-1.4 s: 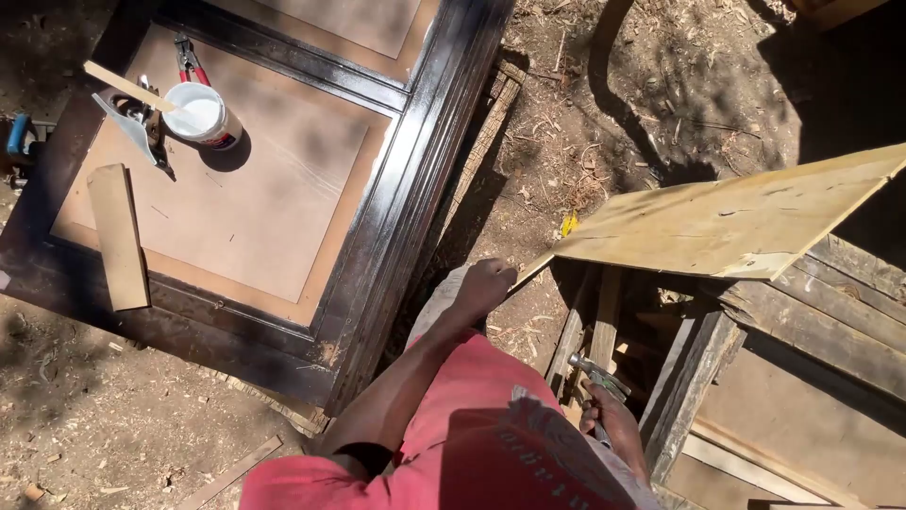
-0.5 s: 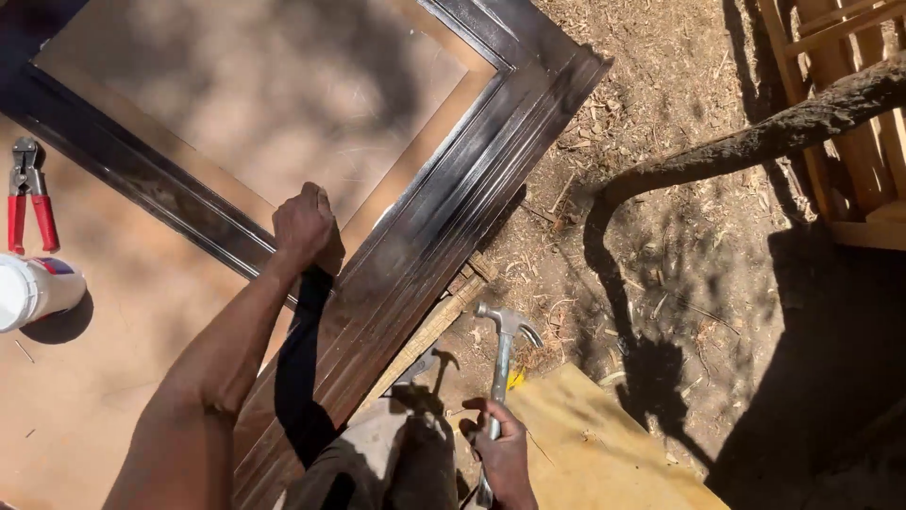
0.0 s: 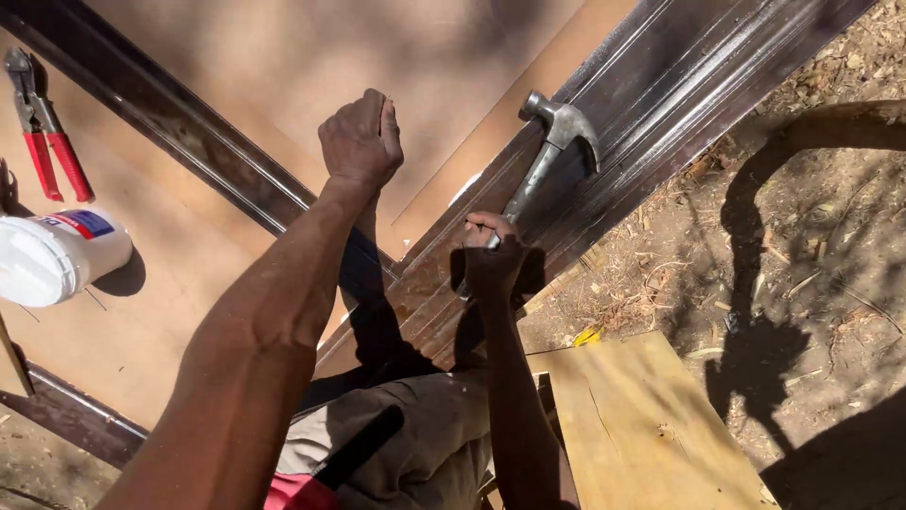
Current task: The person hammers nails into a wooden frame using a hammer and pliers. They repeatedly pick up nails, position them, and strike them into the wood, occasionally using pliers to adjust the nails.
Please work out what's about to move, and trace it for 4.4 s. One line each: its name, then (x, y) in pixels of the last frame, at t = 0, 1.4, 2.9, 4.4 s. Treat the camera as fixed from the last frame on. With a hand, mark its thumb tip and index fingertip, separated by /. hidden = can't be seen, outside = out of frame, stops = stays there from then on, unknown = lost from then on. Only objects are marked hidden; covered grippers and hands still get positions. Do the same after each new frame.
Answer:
metal claw hammer: (529, 187) (494, 207) (359, 336) (309, 335)
left hand: (386, 106)/(382, 118) (260, 197)/(273, 215) (376, 214)/(381, 215) (386, 187)/(395, 175)
right hand: (473, 227)/(470, 221) (469, 203)/(467, 198) (350, 354)/(337, 330) (271, 379)/(336, 327)

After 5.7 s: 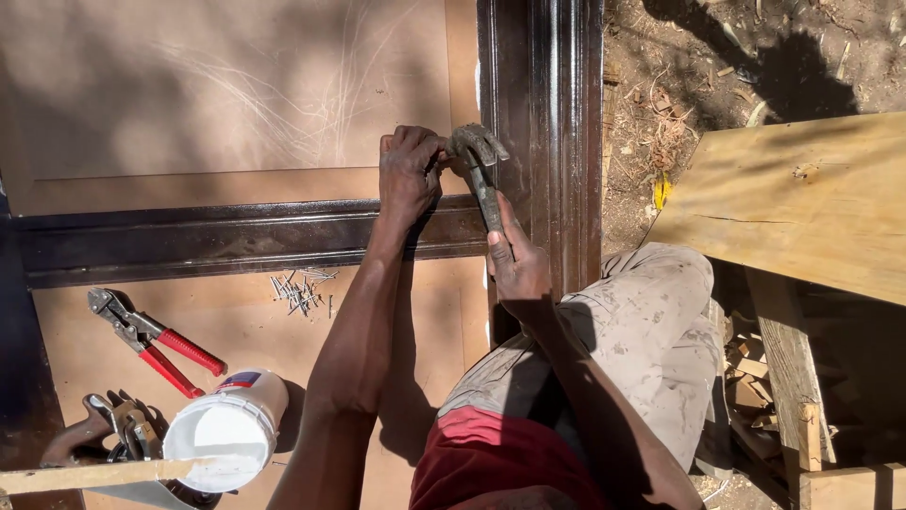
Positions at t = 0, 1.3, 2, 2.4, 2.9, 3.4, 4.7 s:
metal claw hammer: (487, 198) (505, 191) (483, 200) (538, 195) (517, 236) (515, 230) (523, 224)
red-handled cutting pliers: (150, 340) (150, 340) (150, 340) (150, 340) (150, 340) (145, 325) (438, 232)
left hand: (448, 148)/(447, 156) (412, 149)/(418, 128) (413, 146)/(419, 128) (419, 145)/(424, 129) (238, 265)/(204, 259) (192, 310)/(143, 326) (372, 190)/(372, 199)
right hand: (518, 246)/(531, 204) (504, 239)/(503, 227) (486, 228)/(492, 220) (521, 221)/(520, 213) (489, 268)/(508, 291) (501, 266)/(525, 289) (436, 290)/(410, 242)

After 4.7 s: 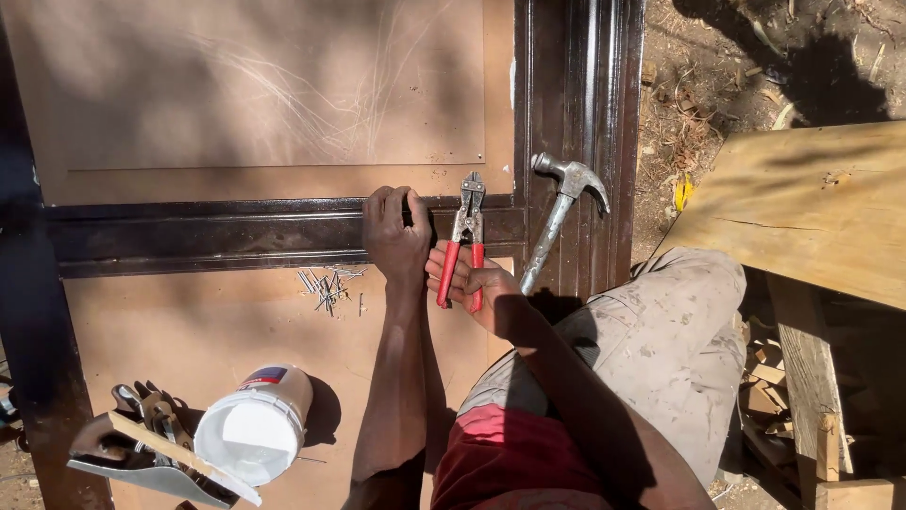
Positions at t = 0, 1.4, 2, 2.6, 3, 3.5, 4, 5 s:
metal claw hammer: (549, 234) (549, 234) (549, 234) (549, 234) (549, 234) (549, 232) (564, 224) (580, 197)
red-handled cutting pliers: (466, 238) (470, 223) (463, 219) (534, 200) (489, 274) (449, 309) stops
right hand: (463, 297)/(436, 247) (470, 284)/(445, 237) (460, 220)/(443, 242) (496, 205)/(502, 227) (512, 304)/(515, 278) (518, 251)/(549, 255) (561, 224)/(546, 219) (557, 198)/(555, 209)

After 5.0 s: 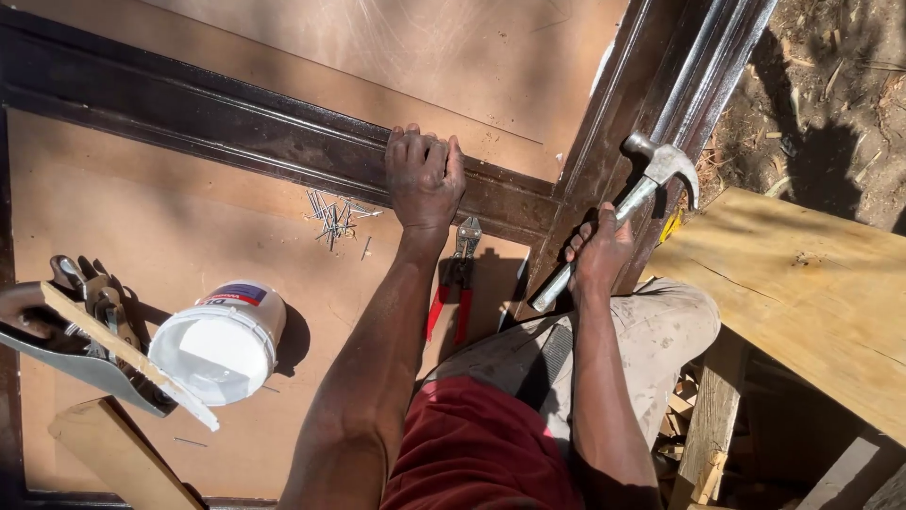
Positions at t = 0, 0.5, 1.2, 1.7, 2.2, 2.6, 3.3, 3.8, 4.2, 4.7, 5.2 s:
metal claw hammer: (623, 210) (620, 216) (578, 216) (564, 208) (605, 240) (600, 247) (602, 245) (594, 248) (597, 270) (520, 235) (540, 227)
small steel nail: hidden hidden hidden hidden hidden hidden hidden (369, 121) (438, 106) (417, 114) (416, 122)
left hand: (450, 138)/(444, 144) (451, 154)/(447, 154) (441, 151)/(445, 138) (442, 151)/(445, 138) (435, 159)/(442, 148) (369, 233)/(350, 215) (354, 213)/(355, 218) (368, 125)/(370, 120) (440, 108)/(440, 109) (417, 117)/(414, 114) (421, 122)/(418, 118)
right hand: (606, 205)/(599, 215) (601, 214)/(597, 219) (571, 218)/(554, 236) (553, 210)/(538, 237) (591, 242)/(587, 243) (588, 249)/(583, 253) (589, 249)/(585, 255) (588, 248)/(585, 252) (604, 288)/(582, 265) (524, 282)/(497, 261) (537, 275)/(527, 252)

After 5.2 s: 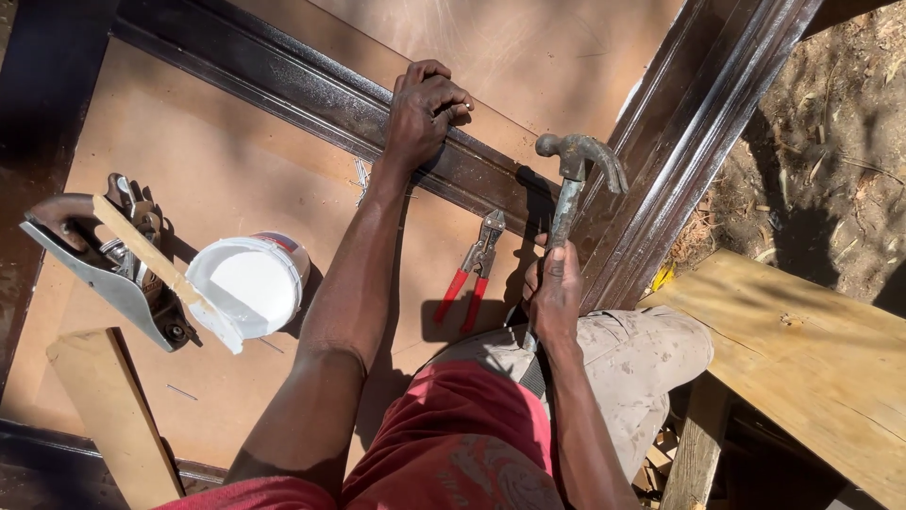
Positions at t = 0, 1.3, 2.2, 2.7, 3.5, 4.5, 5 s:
metal claw hammer: (562, 220) (533, 182) (554, 199) (612, 256) stops
red-handled cutting pliers: (476, 266) (476, 266) (476, 266) (479, 256) (453, 181) (456, 171) (509, 239)
left hand: (473, 105)/(468, 105) (429, 112)/(448, 39) (431, 106)/(458, 55) (478, 251)/(470, 226) (453, 159)/(447, 152) (436, 133)/(434, 126) (383, 158)/(379, 140)
right hand: (560, 251)/(549, 238) (529, 211)/(518, 233) (555, 227)/(531, 248) (590, 263)/(635, 258) (450, 234)/(436, 205) (439, 186)/(454, 195) (527, 256)/(534, 251)

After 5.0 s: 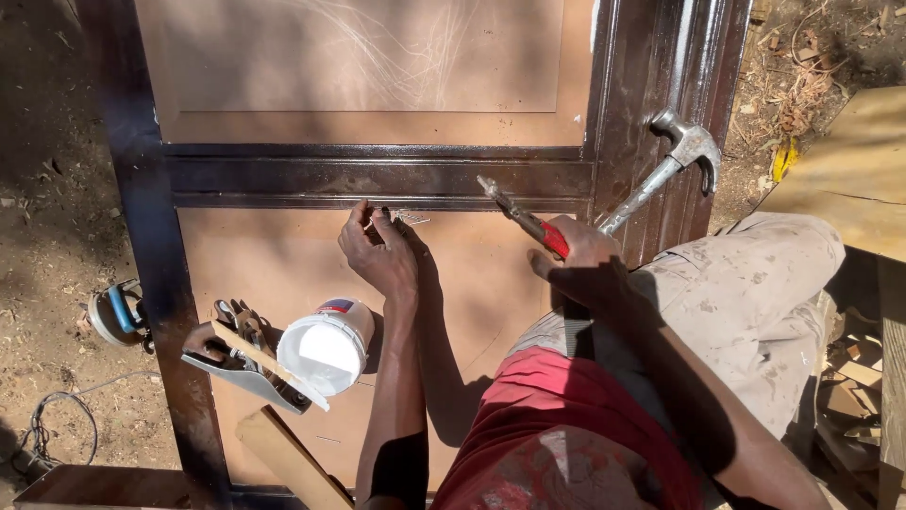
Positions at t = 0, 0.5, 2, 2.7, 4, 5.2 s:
metal claw hammer: (641, 195) (641, 192) (483, 157) (552, 216) (653, 224) (611, 160)
red-handled cutting pliers: (529, 222) (495, 323) stops
left hand: (375, 211)/(366, 198) (353, 202)/(340, 192) (354, 203)/(339, 191) (351, 211)/(351, 199) (537, 130)/(539, 131) (508, 147)/(515, 83)
right hand: (540, 239)/(546, 230) (618, 200)/(651, 170) (488, 171)/(494, 195) (556, 210)/(547, 235) (657, 250)/(619, 235) (618, 182)/(627, 195)

